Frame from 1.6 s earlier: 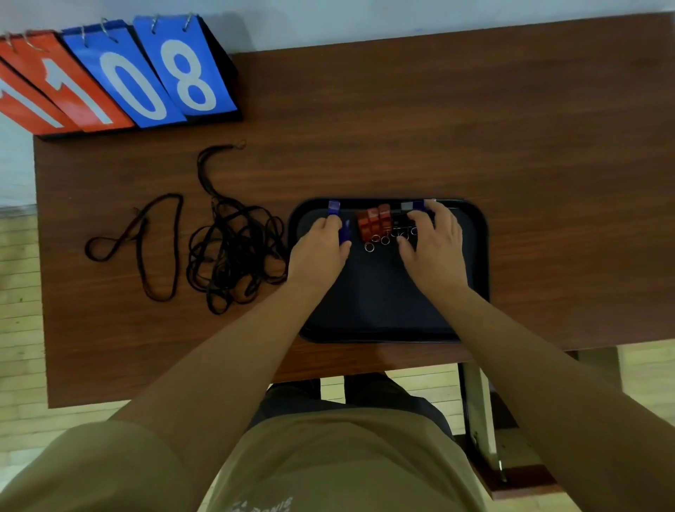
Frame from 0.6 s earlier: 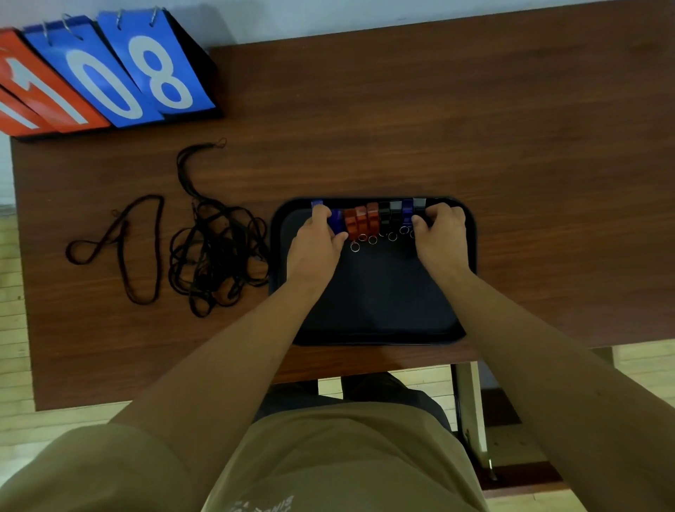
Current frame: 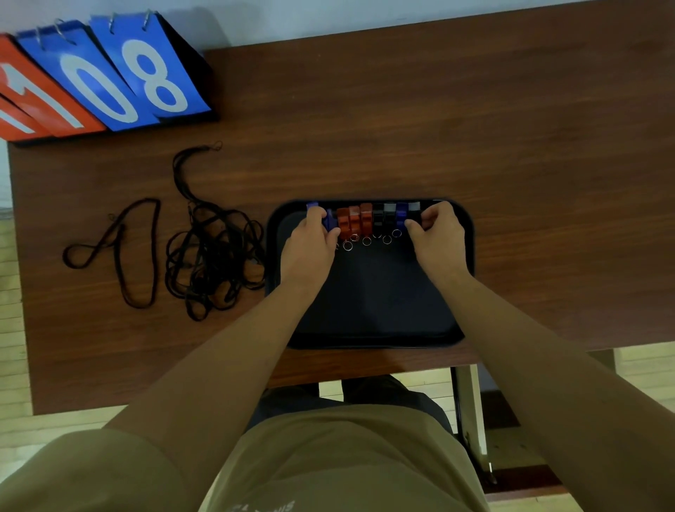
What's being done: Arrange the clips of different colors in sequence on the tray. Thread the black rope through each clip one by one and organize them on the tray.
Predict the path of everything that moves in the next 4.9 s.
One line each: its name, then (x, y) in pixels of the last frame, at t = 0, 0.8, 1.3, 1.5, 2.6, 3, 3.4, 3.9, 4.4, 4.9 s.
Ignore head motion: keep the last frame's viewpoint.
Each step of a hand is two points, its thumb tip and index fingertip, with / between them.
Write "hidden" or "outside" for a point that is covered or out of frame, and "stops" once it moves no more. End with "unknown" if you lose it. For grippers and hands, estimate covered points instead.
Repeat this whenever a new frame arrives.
left hand: (335, 227)/(323, 213) (323, 227)/(316, 212) (344, 232)/(321, 210) (338, 233)/(321, 210) (313, 224)/(300, 200) (316, 226)/(306, 204) (325, 229)/(307, 196) (325, 234)/(317, 200) (214, 272)/(212, 258) (191, 297)/(191, 280)
right hand: (411, 220)/(423, 217) (422, 226)/(426, 219) (416, 223)/(423, 220) (415, 223)/(421, 220) (412, 223)/(421, 215) (411, 221)/(419, 212) (410, 223)/(420, 213) (398, 232)/(416, 205) (296, 265)/(300, 239) (230, 294)/(230, 285)

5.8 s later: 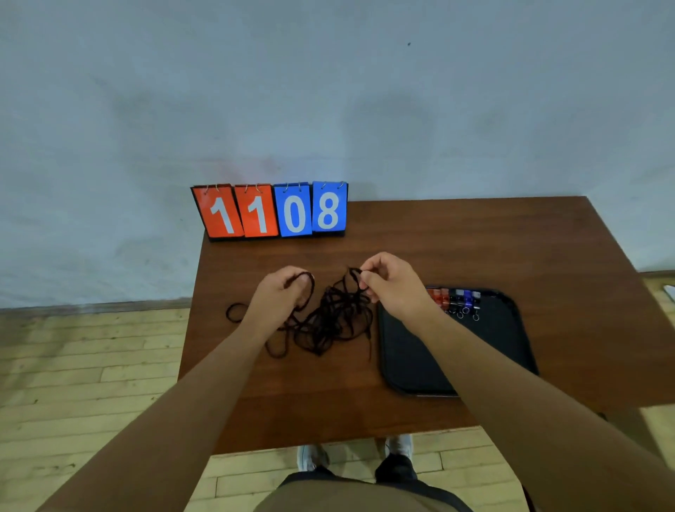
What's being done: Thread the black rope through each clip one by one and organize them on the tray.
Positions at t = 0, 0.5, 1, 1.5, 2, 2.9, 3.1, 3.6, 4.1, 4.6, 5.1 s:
black rope: (354, 283) (350, 239) (335, 262) (352, 265) (378, 266) (449, 309) (456, 313) (460, 320) (453, 328) stops
left hand: (304, 276)/(313, 281) (351, 263)/(361, 268) (311, 253)/(324, 261) (307, 263)/(324, 266) (362, 249)/(373, 241) (403, 295)/(409, 307) (412, 302)/(419, 307) (408, 311)/(411, 322) (388, 320)/(387, 318) (408, 325)/(407, 325) (390, 323)/(389, 324)
right hand: (364, 273)/(361, 273) (371, 204)/(364, 202) (369, 276)/(372, 267) (400, 265)/(397, 272) (375, 281)/(364, 282) (495, 309)/(492, 320) (507, 307)/(504, 318) (519, 316)/(508, 317) (514, 326)/(506, 326) (505, 331)/(497, 329) (516, 328)/(508, 324)

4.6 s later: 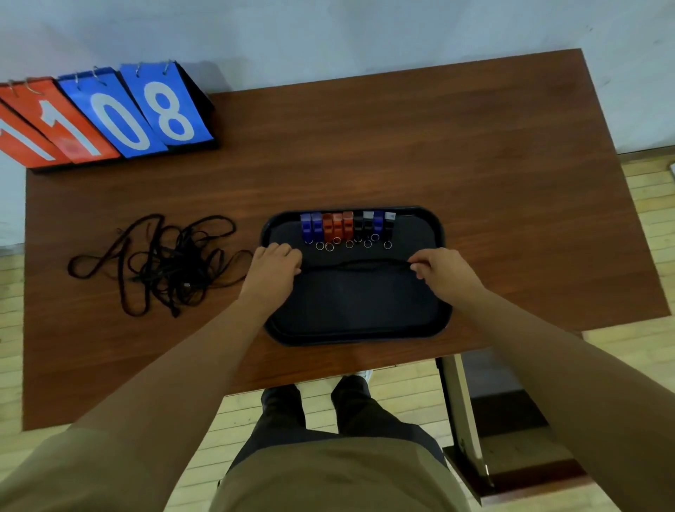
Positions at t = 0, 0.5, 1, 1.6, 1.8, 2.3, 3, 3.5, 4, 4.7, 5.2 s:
black rope: (354, 265) (352, 260) (347, 247) stops
black rope: hidden hidden hidden hidden hidden hidden hidden (203, 268) (126, 211) (126, 213) (107, 201)
left hand: (297, 265)/(296, 264) (276, 263)/(275, 264) (302, 250)/(295, 232) (316, 246)/(313, 222) (318, 246)/(314, 218) (312, 245)/(299, 220) (184, 285)/(181, 267) (150, 283)/(151, 280) (66, 248)/(65, 250) outside outside/(2, 131)
right hand: (416, 262)/(412, 259) (433, 257)/(427, 250) (401, 243)/(406, 225) (392, 239)/(389, 220) (390, 237)/(387, 217) (388, 234)/(390, 216) (214, 277)/(215, 266) (194, 269)/(195, 271) (70, 204)/(67, 209) (11, 165)/outside (13, 200)/(18, 159)

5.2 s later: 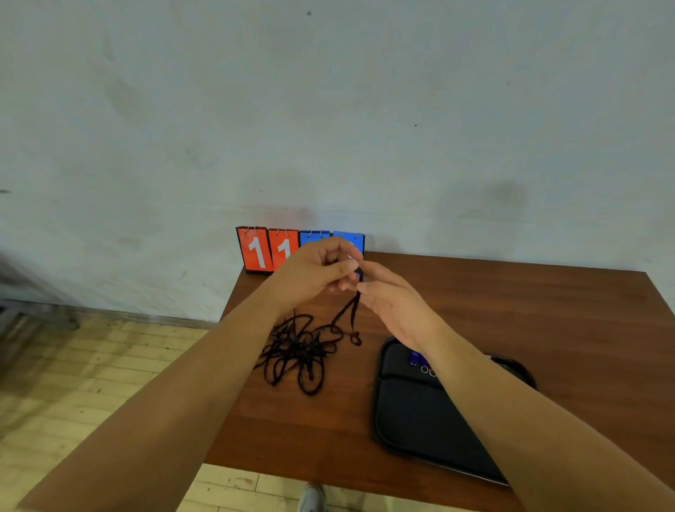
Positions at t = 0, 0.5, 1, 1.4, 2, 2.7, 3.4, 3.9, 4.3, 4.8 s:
black rope: (356, 296) (407, 315) (457, 383) (463, 398) (463, 392) (446, 389) stops
black rope: hidden hidden hidden hidden hidden hidden (306, 356) (310, 346) (322, 322) (321, 290)
left hand: (352, 263)/(361, 260) (348, 296)/(357, 298) (385, 361)/(385, 365) (392, 385)/(394, 383) (390, 378)/(390, 376) (309, 354)/(308, 353) (291, 359)/(294, 350) (280, 339)/(283, 338) (279, 336)/(278, 324) (314, 309)/(323, 320)
right hand: (357, 285)/(345, 269) (424, 317)/(418, 324) (514, 396)/(507, 396) (536, 414)/(531, 412) (535, 410)/(531, 407) (413, 361)/(414, 353) (308, 363)/(319, 356) (321, 345)/(325, 345) (316, 303)/(313, 312) (342, 256)/(335, 263)

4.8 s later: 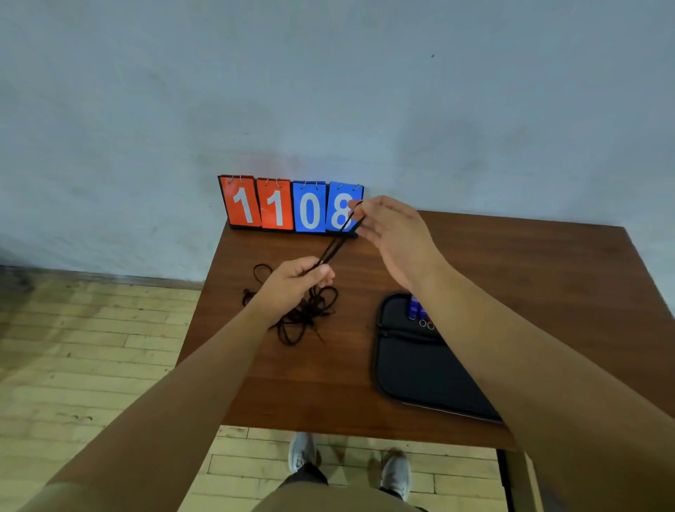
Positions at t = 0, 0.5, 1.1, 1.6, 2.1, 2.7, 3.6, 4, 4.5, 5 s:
black rope: (335, 245) (357, 253) (341, 223) (366, 243) (422, 284) (451, 371) (425, 351) (450, 339) (450, 354) (448, 354)
left hand: (325, 267)/(334, 277) (307, 227)/(319, 248) (291, 178)/(312, 181) (321, 239)/(332, 239) (342, 271)/(352, 268) (375, 335)/(368, 323) (403, 340)/(399, 320) (400, 334)/(403, 346) (391, 339)/(393, 342) (386, 337)/(386, 336)
right hand: (362, 207)/(357, 215) (388, 259)/(378, 265) (344, 245)/(335, 251) (376, 246)/(372, 253) (459, 293)/(449, 295) (482, 365)/(477, 372) (441, 343)/(437, 348) (484, 327)/(478, 332) (518, 365)/(507, 362) (522, 366)/(518, 364)

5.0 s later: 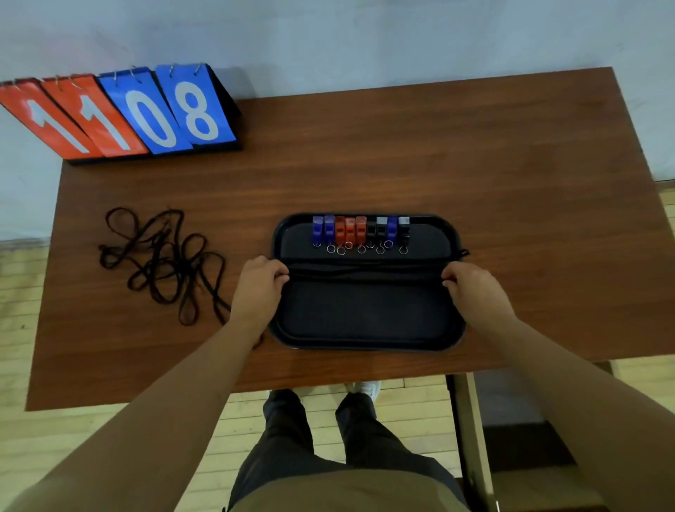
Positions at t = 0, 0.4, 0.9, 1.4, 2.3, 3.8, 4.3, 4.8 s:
black rope: (211, 287) (211, 287) (211, 287) (233, 295) (214, 221) (276, 189) (309, 196) (303, 218)
left hand: (283, 275)/(284, 273) (282, 274)/(280, 270) (226, 286)/(228, 281) (196, 308)/(201, 292) (148, 232)/(155, 251) (200, 249)/(219, 261) (189, 250)/(191, 269) (243, 209)/(288, 210)
right hand: (449, 281)/(446, 280) (448, 272)/(446, 269) (383, 271)/(384, 261) (219, 320)/(237, 302) (209, 200)/(205, 204) (313, 179)/(302, 194) (418, 164)/(406, 168) (297, 251)/(281, 216)

